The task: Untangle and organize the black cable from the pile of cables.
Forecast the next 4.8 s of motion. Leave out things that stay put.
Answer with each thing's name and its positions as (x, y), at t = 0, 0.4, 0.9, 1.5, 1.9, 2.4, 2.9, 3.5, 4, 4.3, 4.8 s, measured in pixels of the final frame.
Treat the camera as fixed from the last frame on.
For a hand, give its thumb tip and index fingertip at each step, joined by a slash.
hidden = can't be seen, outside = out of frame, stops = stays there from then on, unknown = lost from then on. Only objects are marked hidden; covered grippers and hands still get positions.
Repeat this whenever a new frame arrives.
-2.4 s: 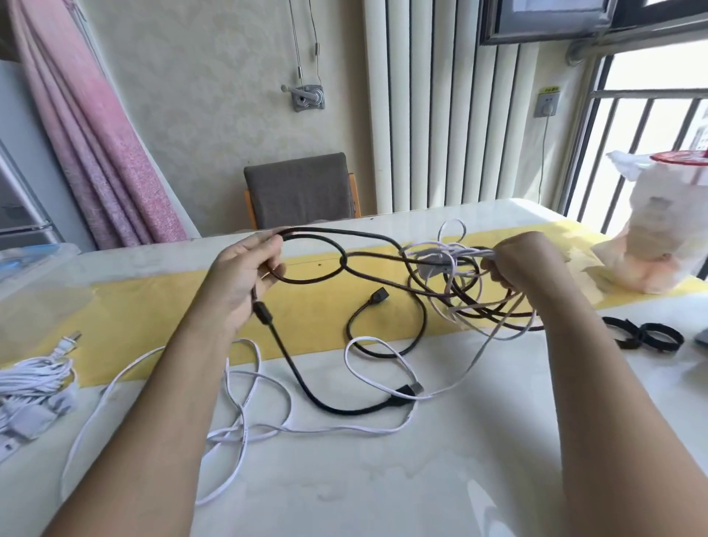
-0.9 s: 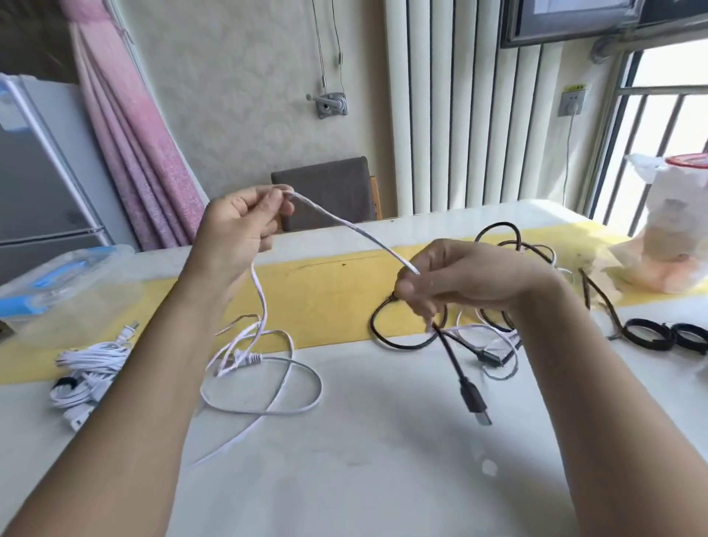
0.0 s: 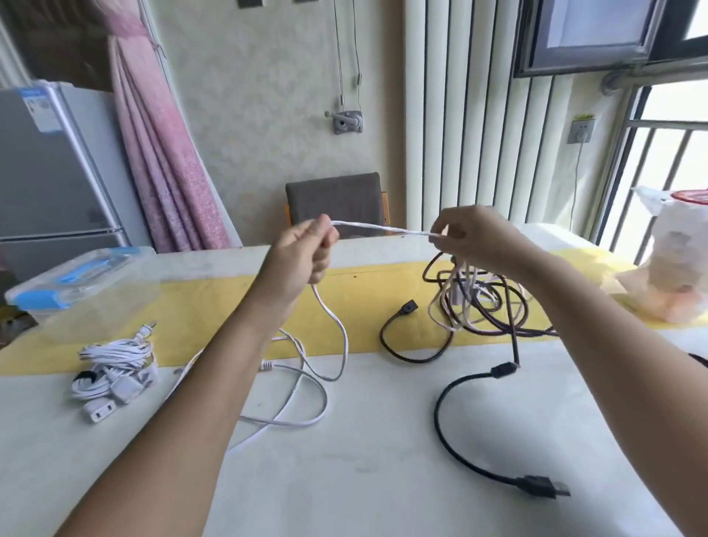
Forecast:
black USB cable: (478, 310) (433, 319) (436, 327) (407, 305) (426, 298) (447, 311) (447, 318) (447, 320) (439, 322) (443, 336) (444, 336)
white extension cord: (332, 299) (310, 330) (321, 350) (357, 331) (369, 339) (380, 349) (414, 322) (422, 296) (415, 294) (434, 301) (421, 307)
left hand: (327, 218)/(330, 245) (258, 292)/(264, 306) (424, 297)/(416, 333) (375, 287)/(386, 283) (405, 320)/(406, 328) (418, 328)/(409, 342) (421, 324)/(417, 331) (390, 281)/(394, 293) (400, 288)/(397, 306) (433, 294)/(432, 306) (420, 283)/(387, 316)
right hand: (428, 243)/(432, 245) (431, 280)/(437, 296) (426, 276)/(419, 295) (472, 256)/(454, 269) (466, 293)/(434, 236) (443, 297)/(462, 279) (457, 275)/(465, 278) (469, 249)/(493, 279) (500, 245)/(497, 248) (444, 308)/(463, 321) (448, 273)/(453, 300)

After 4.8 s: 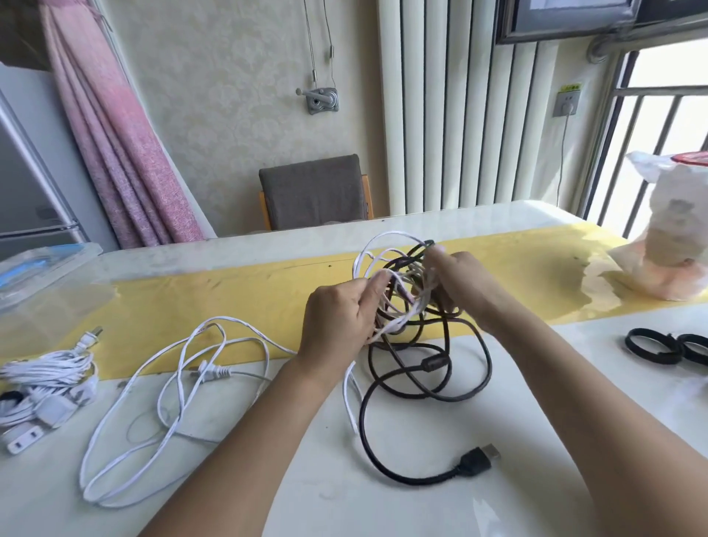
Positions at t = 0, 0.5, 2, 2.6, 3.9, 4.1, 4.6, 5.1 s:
black USB cable: (420, 332) (470, 274) (411, 303) (458, 286) (413, 339) (402, 340) (376, 305) (405, 301)
white extension cord: (393, 299) (442, 257) (388, 281) (431, 263) (385, 318) (380, 315) (362, 289) (404, 273)
left hand: (389, 271)/(353, 313) (392, 272)/(406, 307) (361, 268)/(385, 274) (342, 271)/(355, 296) (380, 301)/(380, 312) (386, 302)/(380, 318) (352, 267)/(366, 267) (421, 295)/(404, 306)
right hand: (424, 258)/(430, 289) (505, 220)/(503, 217) (419, 305)/(424, 310) (500, 207)/(487, 209) (410, 283)/(395, 278) (390, 297)/(393, 293) (374, 255)/(387, 266) (424, 233)/(444, 254)

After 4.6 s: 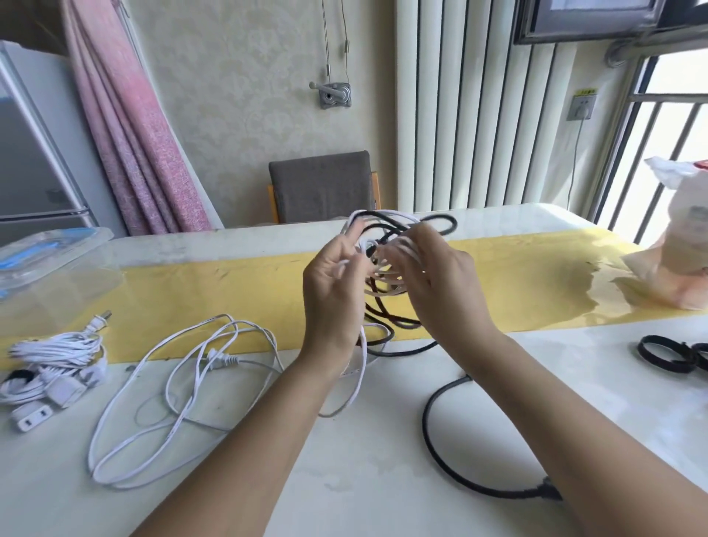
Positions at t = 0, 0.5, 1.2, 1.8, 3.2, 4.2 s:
black USB cable: (389, 299) (419, 296) (379, 263) (391, 317) (361, 341) (375, 308)
white extension cord: (376, 282) (419, 268) (368, 247) (380, 290) (358, 333) (358, 297)
left hand: (368, 260)/(382, 261) (436, 291)/(418, 301) (373, 235)/(380, 243) (395, 292)/(388, 303) (367, 284)/(357, 313) (355, 259)/(374, 273)
right hand: (389, 249)/(402, 261) (441, 229)/(460, 251) (398, 246)/(411, 251) (418, 278)/(384, 257) (381, 324)/(364, 306) (380, 277)/(377, 248)

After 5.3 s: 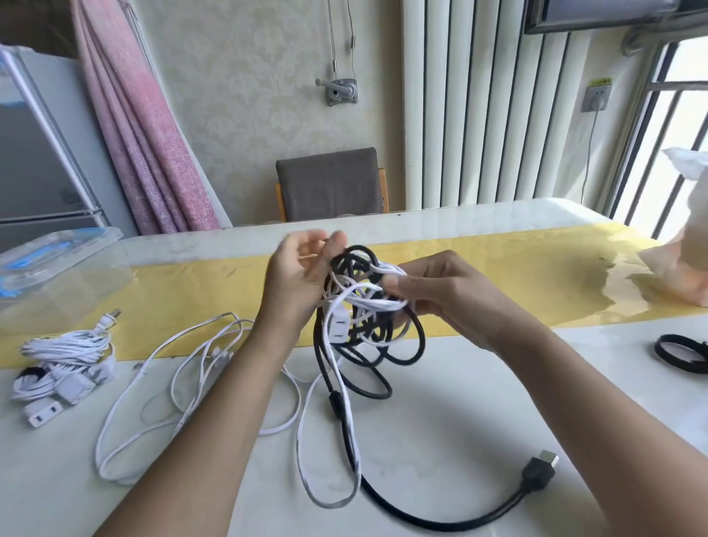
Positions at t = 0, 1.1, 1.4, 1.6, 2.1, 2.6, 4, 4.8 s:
black USB cable: (363, 321) (390, 241) (374, 237) (365, 252) (446, 303) (466, 251) (365, 280) (410, 274)
white extension cord: (354, 304) (395, 239) (377, 239) (376, 266) (424, 299) (446, 261) (370, 303) (403, 279)
left hand: (356, 229)/(335, 235) (414, 267)/(407, 287) (370, 249)/(372, 264) (363, 275)/(360, 292) (406, 283)/(399, 290) (432, 285)/(447, 310) (347, 307)/(360, 290) (426, 281)/(396, 288)
right hand: (379, 289)/(374, 309) (430, 234)/(413, 235) (402, 254)/(386, 252) (409, 272)/(422, 207) (411, 296)/(448, 276) (482, 215)/(482, 220) (397, 265)/(385, 278) (417, 274)/(435, 275)

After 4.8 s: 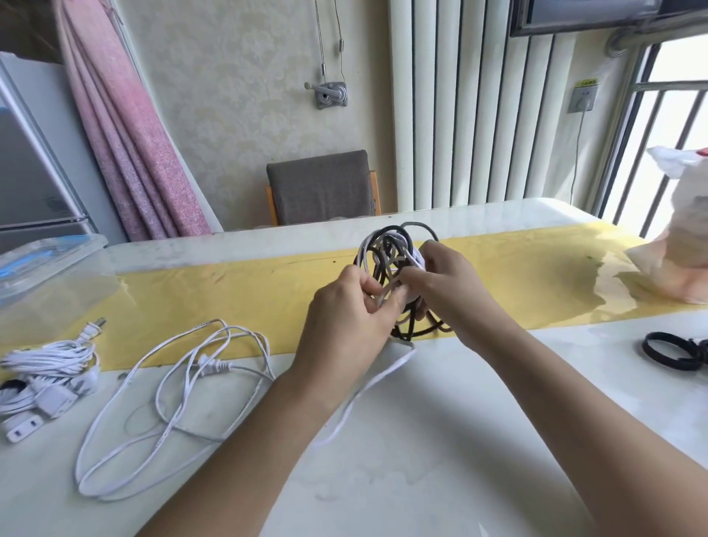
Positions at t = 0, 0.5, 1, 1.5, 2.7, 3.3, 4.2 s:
black USB cable: (396, 277) (395, 279) (450, 215) (413, 257) (456, 275) (398, 334) (451, 341)
white extension cord: (389, 282) (386, 274) (413, 262) (376, 281) (345, 280) (324, 287) (384, 301)
left hand: (412, 284)/(383, 291) (378, 287)/(370, 304) (398, 284)/(397, 301) (379, 277)/(389, 293) (332, 264)/(329, 259) (304, 240)/(297, 242) (385, 275)/(376, 276)
right hand: (404, 277)/(421, 277) (392, 298)/(375, 226) (429, 256)/(433, 184) (381, 304)/(372, 245) (508, 218)/(521, 191) (474, 230)/(468, 164) (415, 236)/(397, 242)

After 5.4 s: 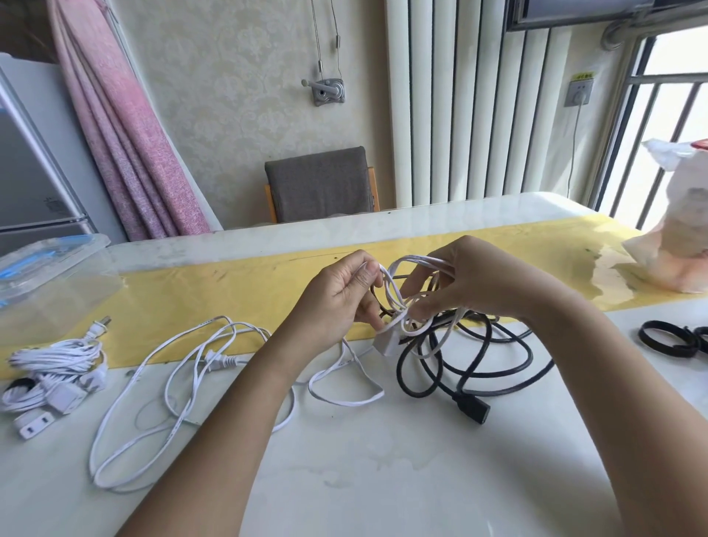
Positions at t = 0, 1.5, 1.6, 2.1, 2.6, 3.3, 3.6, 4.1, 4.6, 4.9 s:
black USB cable: (459, 349) (465, 338) (463, 333) (466, 341) (458, 334) (431, 315) (421, 323) (425, 317) (444, 324) (435, 329)
white extension cord: (396, 310) (405, 293) (400, 293) (405, 311) (394, 288) (359, 275) (340, 272) (346, 276) (343, 303) (344, 307)
left hand: (373, 262)/(377, 288) (400, 283)/(374, 292) (377, 293)/(371, 299) (410, 292)/(402, 310) (372, 266)/(386, 261) (324, 248)/(338, 221) (316, 232)/(328, 203) (321, 222)/(337, 192) (331, 230)/(348, 203) (340, 226)/(353, 201)
right hand: (408, 315)/(404, 298) (420, 243)/(411, 264) (433, 239)/(436, 244) (424, 242)/(425, 246) (432, 246)/(438, 256) (468, 285)/(447, 277) (416, 297)/(363, 316) (431, 263)/(439, 283) (456, 266)/(467, 287) (426, 273)/(452, 307)

